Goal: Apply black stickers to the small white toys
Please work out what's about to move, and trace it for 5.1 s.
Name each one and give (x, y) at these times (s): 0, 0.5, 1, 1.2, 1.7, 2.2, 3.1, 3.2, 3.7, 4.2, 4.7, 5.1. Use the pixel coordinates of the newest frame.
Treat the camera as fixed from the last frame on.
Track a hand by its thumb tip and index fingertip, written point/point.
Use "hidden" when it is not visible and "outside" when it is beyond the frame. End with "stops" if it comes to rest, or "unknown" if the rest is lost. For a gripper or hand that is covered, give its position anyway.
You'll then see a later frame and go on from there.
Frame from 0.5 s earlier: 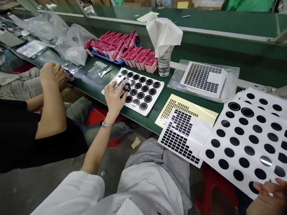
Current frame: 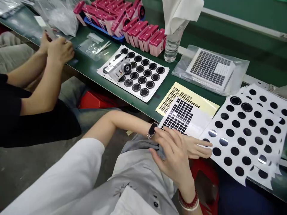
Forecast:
white Mickey toy camera: outside outside outside outside outside (283, 163) (183, 134) stops
right hand: (153, 148)/(152, 143) (216, 148)/(220, 148) outside unknown

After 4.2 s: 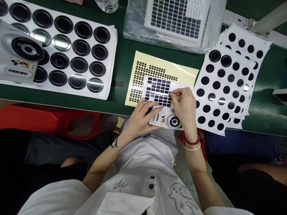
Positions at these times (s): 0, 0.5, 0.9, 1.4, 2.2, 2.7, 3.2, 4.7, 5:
small black rectangular sticker: hidden (169, 93) (168, 94) (182, 112) (181, 112) (181, 112) (181, 111) hidden hidden
small black oval sticker: hidden hidden hidden hidden hidden hidden (175, 79) (185, 93) (186, 116)
left hand: (164, 125)/(163, 108) (165, 125)/(163, 107) (164, 124)/(163, 108) (164, 124)/(163, 108) (165, 123)/(164, 107) (165, 124)/(164, 108) (165, 124)/(164, 108) (166, 126)/(163, 109) (171, 126)/(167, 104)
right hand: (172, 93)/(172, 94) (172, 92)/(171, 95) (170, 93)/(170, 95) (184, 111)/(187, 117) (181, 111)/(185, 112) (179, 111)/(180, 114) (178, 79)/(174, 81) (184, 91)/(189, 100) (185, 114)/(190, 122)

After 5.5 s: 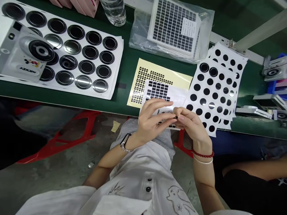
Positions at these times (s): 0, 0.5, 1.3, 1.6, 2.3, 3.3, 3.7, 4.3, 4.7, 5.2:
small black oval sticker: (176, 117) (178, 114) (173, 107) (172, 107) (172, 108) hidden hidden (175, 107) stops
left hand: (177, 118)/(175, 115) (177, 119)/(178, 112) (173, 123)/(170, 99) (173, 124)/(170, 100) (173, 123)/(171, 100) (173, 124)/(171, 101) (171, 122)/(171, 102) (172, 122)/(171, 106) stops
right hand: (177, 114)/(178, 122) (178, 113)/(178, 119) (175, 106)/(176, 112) (174, 107)/(176, 112) (174, 108)/(177, 112) (172, 107)/(172, 109) (173, 105)/(170, 108) (205, 72)/(214, 68) (205, 72)/(214, 70) (207, 71)/(217, 67)

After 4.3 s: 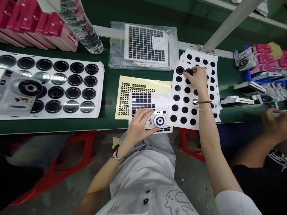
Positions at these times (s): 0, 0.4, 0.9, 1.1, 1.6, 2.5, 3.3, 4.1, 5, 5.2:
black lens ring sticker: (189, 72) (189, 71) (189, 71) (189, 71) (190, 72) (168, 120) (160, 133) (159, 120) stops
left hand: (160, 126)/(155, 112) (160, 126)/(155, 112) (160, 127)/(155, 112) (159, 126)/(155, 112) (159, 126)/(155, 113) (170, 128)/(163, 113) (163, 143)/(161, 126) (158, 127)/(154, 116) (158, 126)/(155, 119) (157, 126)/(156, 119)
right hand: (183, 74)/(191, 69) (184, 74)/(191, 71) (184, 73)/(192, 68) (185, 73)/(191, 66) (189, 75)/(190, 65) (175, 115)/(166, 109) (162, 140)/(160, 125) (163, 126)/(160, 115) stops

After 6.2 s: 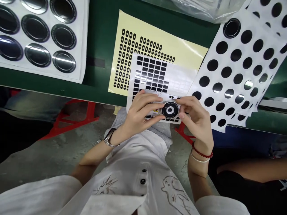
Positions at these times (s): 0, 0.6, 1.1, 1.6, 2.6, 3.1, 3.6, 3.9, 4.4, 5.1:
white Mickey toy camera: (164, 106) (164, 103) (164, 102) (163, 104) (162, 110) (89, 70) hidden hidden hidden hidden
white Mickey toy camera: (274, 104) (274, 104) (274, 104) (274, 104) (274, 104) (274, 104) (274, 104) (274, 104) (280, 105) (194, 110)
black lens ring sticker: (170, 110) (170, 109) (170, 109) (168, 109) (168, 110) (113, 67) hidden hidden hidden hidden
left hand: (166, 116)/(166, 107) (167, 116)/(165, 107) (164, 113)/(163, 106) (161, 112)/(162, 105) (159, 120)/(167, 90) (112, 85)/(91, 59) outside outside unknown
right hand: (178, 113)/(175, 103) (176, 105)/(175, 105) (164, 115)/(167, 100) (173, 101)/(169, 102) (242, 113)/(229, 116) (229, 119)/(224, 121) (221, 122)/(223, 122) (241, 121)/(235, 120) outside (239, 128)/(231, 106)

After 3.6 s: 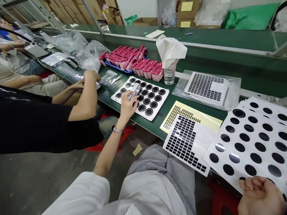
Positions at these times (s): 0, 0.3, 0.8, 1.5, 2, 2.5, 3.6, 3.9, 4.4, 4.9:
white Mickey toy camera: (134, 93) (137, 91) hidden hidden hidden hidden (144, 97) hidden hidden hidden
white Mickey toy camera: outside outside outside (223, 163) (186, 145) (187, 145) (192, 159) (192, 160) stops
white Mickey toy camera: hidden hidden hidden hidden outside outside (215, 109) stops
small black rectangular sticker: hidden hidden hidden hidden hidden hidden (196, 134) (211, 145) (208, 150) (208, 150)
left hand: (139, 100)/(139, 97) (146, 99)/(141, 92) unknown
right hand: (255, 183)/(258, 185) (271, 181)/(268, 182) outside (258, 175)/(249, 158) (246, 148)/(242, 141) outside (195, 133)/(197, 134) (210, 142)/(213, 150) (209, 149)/(213, 157) (207, 149)/(211, 155)

